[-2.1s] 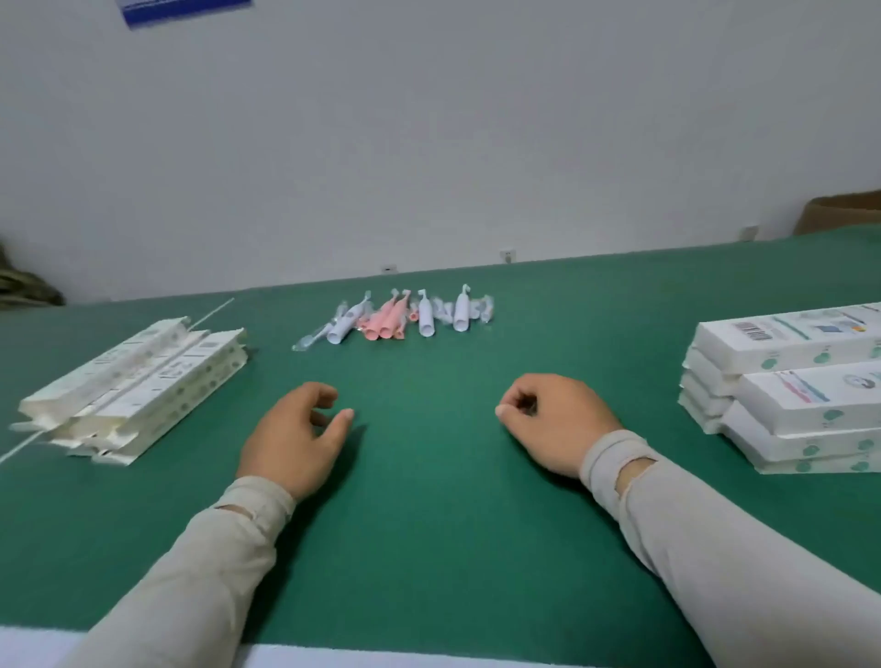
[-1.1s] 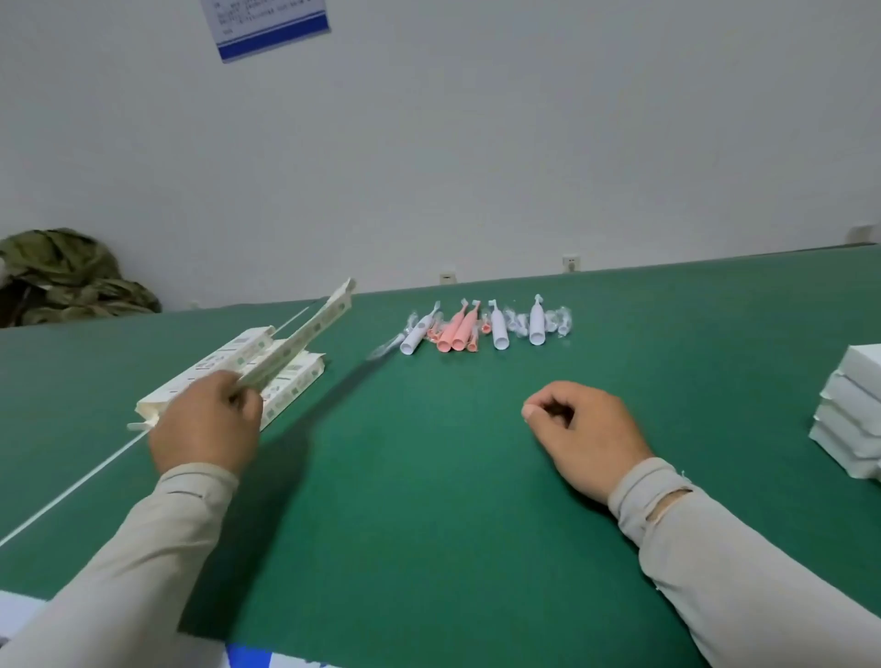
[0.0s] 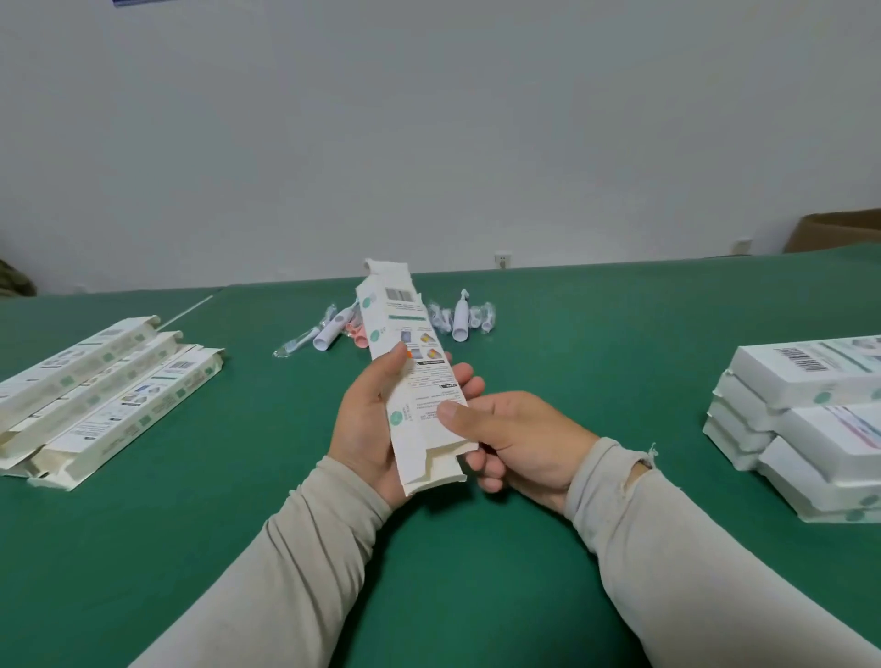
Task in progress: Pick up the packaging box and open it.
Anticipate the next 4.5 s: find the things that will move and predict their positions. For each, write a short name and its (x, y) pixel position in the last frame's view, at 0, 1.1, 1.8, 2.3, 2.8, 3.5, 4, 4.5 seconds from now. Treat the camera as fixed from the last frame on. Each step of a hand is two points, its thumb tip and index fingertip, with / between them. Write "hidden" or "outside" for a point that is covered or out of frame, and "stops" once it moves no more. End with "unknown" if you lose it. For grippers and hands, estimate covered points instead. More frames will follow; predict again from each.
white Wisdent packaging box: (410, 375) (372, 386) (367, 388) (382, 383) (361, 378) (367, 368) (378, 363) (469, 356)
left hand: (414, 347)/(461, 364) (348, 339)/(393, 356) (345, 340)/(395, 359) (366, 337)/(424, 343) (369, 327)/(401, 341) (382, 332)/(413, 325) (400, 328)/(413, 307) (448, 417)/(430, 361)
right hand: (434, 407)/(455, 448) (423, 419)/(435, 429) (400, 440)/(429, 428) (407, 430)/(455, 433) (429, 399)/(448, 383) (428, 404)/(422, 398) (432, 404)/(447, 406) (525, 330)/(516, 355)

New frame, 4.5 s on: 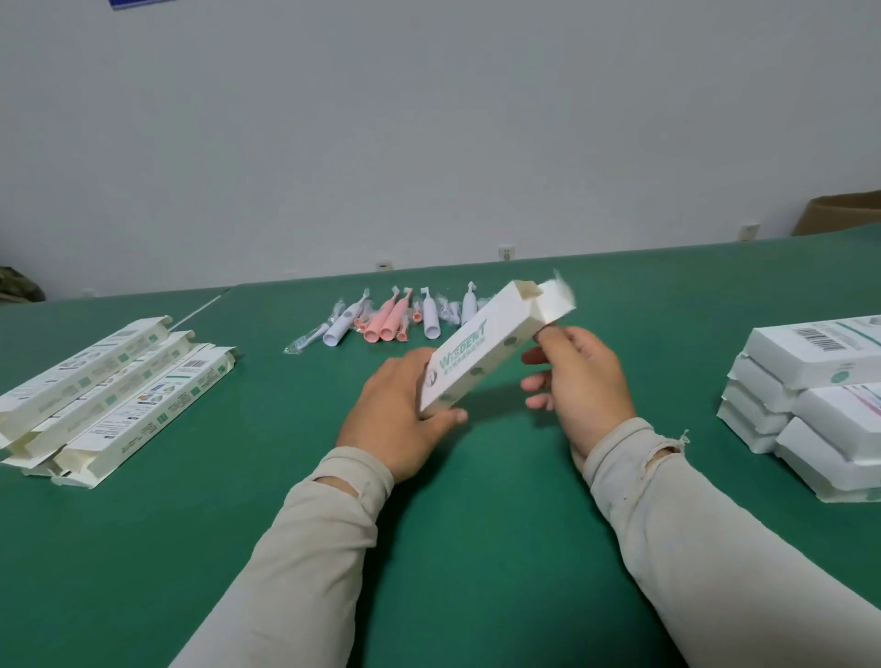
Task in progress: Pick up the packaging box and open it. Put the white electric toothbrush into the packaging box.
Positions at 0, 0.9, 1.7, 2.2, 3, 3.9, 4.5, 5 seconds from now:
white Wisdent packaging box: (485, 344) (456, 371) (445, 372) (442, 368) (444, 385) (372, 332) (379, 333) (440, 354)
white electric toothbrush: (469, 302) (469, 302) (469, 302) (469, 302) (469, 302) (464, 306) (501, 317) (545, 393)
left hand: (463, 407)/(444, 352) (459, 403)/(433, 360) (449, 402)/(418, 357) (445, 398)/(417, 359) (448, 419)/(426, 370) (366, 373)/(325, 343) (372, 369)/(330, 345) (445, 387)/(403, 352)
right hand: (539, 318)/(530, 343) (517, 358)/(527, 354) (515, 362)/(512, 363) (501, 378)/(491, 322) (497, 409)/(492, 353) (473, 297)/(458, 288) (506, 345)/(497, 314) (568, 413)/(565, 398)

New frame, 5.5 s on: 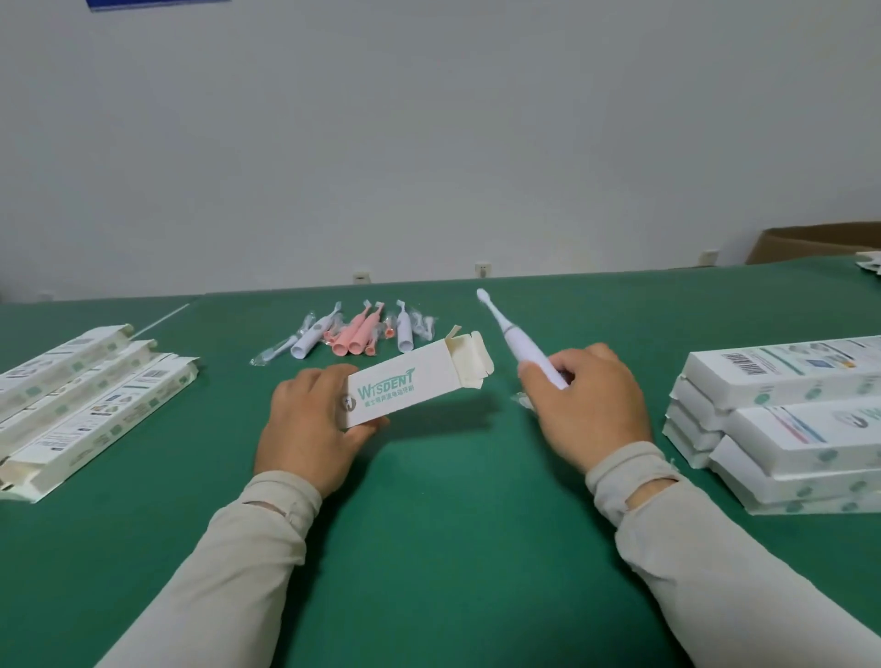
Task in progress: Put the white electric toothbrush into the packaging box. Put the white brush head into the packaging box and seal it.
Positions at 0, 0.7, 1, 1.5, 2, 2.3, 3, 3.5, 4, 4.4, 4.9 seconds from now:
white Wisdent packaging box: (402, 381) (404, 385) (415, 394) (409, 389) (420, 395) (429, 402) (414, 387) (419, 390) (426, 398) (427, 400) (419, 392)
white electric toothbrush: (529, 351) (558, 351) (546, 370) (481, 383) (489, 400) hidden hidden hidden hidden hidden hidden
white brush head in clear wrapper: (458, 323) (458, 323) (458, 323) (458, 323) (491, 353) (509, 370) (548, 406) (547, 349) (499, 384) hidden hidden
white brush head in clear wrapper: (524, 401) (524, 401) (524, 401) (524, 401) (524, 401) (524, 401) (524, 401) (524, 401) (524, 401) (522, 413) (520, 423)
left hand: (381, 416)/(359, 374) (381, 420)/(362, 371) (394, 428)/(378, 379) (386, 420)/(367, 378) (394, 426)/(379, 378) (399, 432)/(387, 382) (392, 423)/(370, 379) (395, 422)/(376, 375) (398, 425)/(382, 376) (397, 430)/(385, 380) (393, 423)/(373, 378)
right hand: (527, 360)/(541, 388) (523, 366)/(532, 349) (505, 397)/(505, 370) (545, 347)/(542, 353) (490, 401)/(491, 404) (485, 409)/(480, 425) (563, 410)/(566, 424) (551, 341)/(564, 326) (508, 373)/(500, 368) (489, 397)/(483, 381) (532, 426)/(537, 433)

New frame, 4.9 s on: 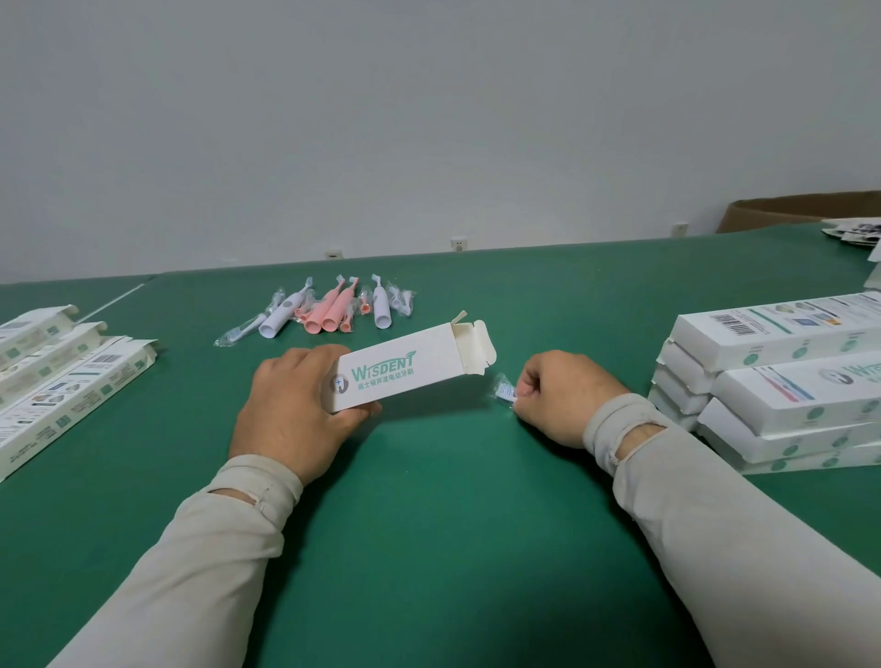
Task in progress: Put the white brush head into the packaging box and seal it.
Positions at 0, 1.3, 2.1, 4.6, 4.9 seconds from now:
white Wisdent packaging box: (399, 366) (413, 374) (413, 370) (760, 363) (760, 363)
white brush head in clear wrapper: (509, 393) (486, 358) hidden hidden hidden
left hand: (373, 400)/(349, 354) (388, 406)/(369, 356) (390, 408)/(371, 355) (575, 323)/(554, 313) (238, 437)/(229, 428)
right hand: (519, 397)/(523, 404) (492, 348)/(492, 347) (480, 358)/(475, 342) (516, 384)/(518, 398) (459, 405)/(462, 420)

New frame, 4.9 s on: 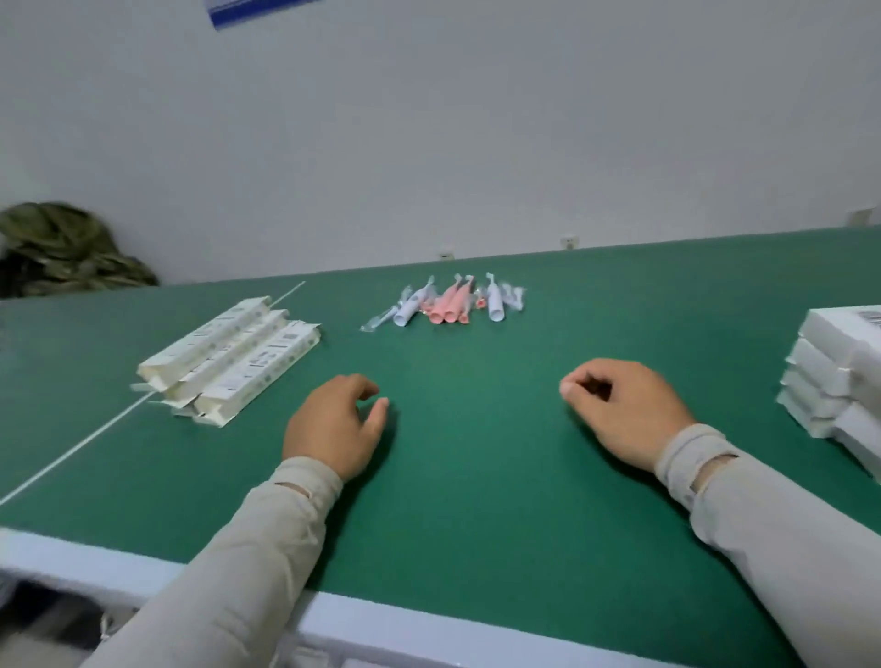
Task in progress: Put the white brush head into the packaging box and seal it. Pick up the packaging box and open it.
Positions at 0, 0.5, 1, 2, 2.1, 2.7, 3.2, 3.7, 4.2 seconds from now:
white Wisdent packaging box: (257, 370) (262, 358) (286, 369) (484, 321) (493, 321) (445, 346) (456, 331) (449, 345) (460, 344)
left hand: (382, 399)/(375, 392) (283, 379)/(249, 380) (284, 392)/(247, 393) (508, 314)/(532, 321) (513, 315)/(542, 334) (464, 297)/(482, 310) (485, 303)/(494, 294) (486, 309)/(505, 321) (503, 314)/(509, 319)
right hand: (562, 388)/(565, 400) (510, 395)/(509, 405) (514, 390)/(515, 404) (504, 376)/(516, 364) (518, 368)/(525, 372) (514, 388)/(515, 375) (508, 373)/(527, 373) (500, 386)/(512, 365) (514, 379)/(507, 373)

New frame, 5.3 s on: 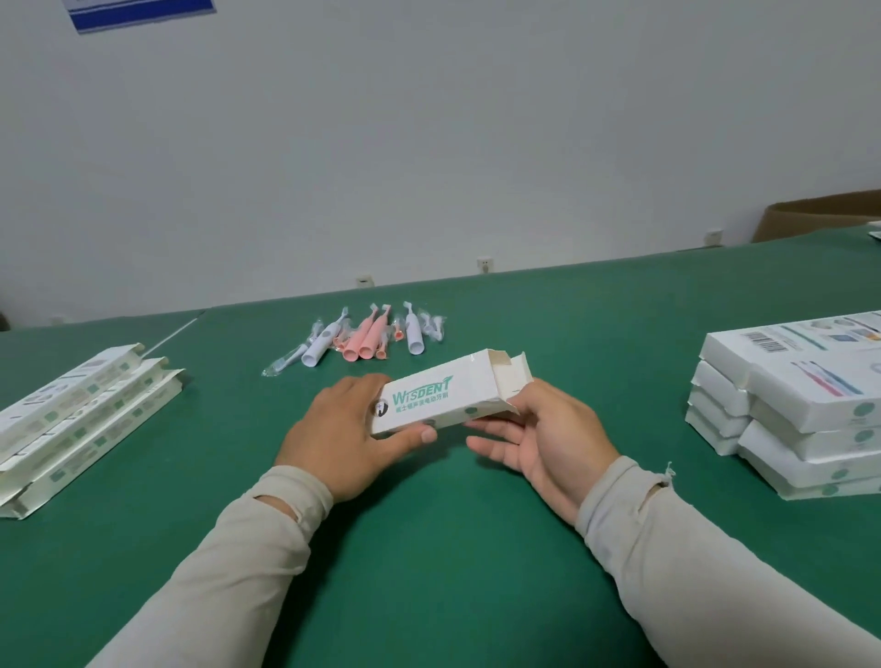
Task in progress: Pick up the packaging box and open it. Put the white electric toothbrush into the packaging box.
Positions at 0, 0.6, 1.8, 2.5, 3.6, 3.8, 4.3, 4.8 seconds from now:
white Wisdent packaging box: (443, 393) (308, 339) (369, 339) (420, 392) (436, 396) (443, 400) (442, 401) (447, 407)
white electric toothbrush: (413, 331) (402, 326) (509, 411) (597, 339) (513, 385) (525, 400) (521, 391) (522, 418)
left hand: (434, 426)/(400, 393) (308, 369)/(276, 373) (375, 374)/(344, 373) (398, 425)/(375, 379) (419, 434)/(395, 385) (423, 437)/(400, 388) (422, 438)/(401, 389) (429, 444)/(405, 390)
right hand: (504, 405)/(479, 386) (406, 321)/(398, 310) (504, 415)/(523, 400) (570, 346)/(582, 335) (530, 384)/(521, 376) (538, 383)/(532, 372) (531, 389)/(517, 371) (519, 410)/(510, 410)

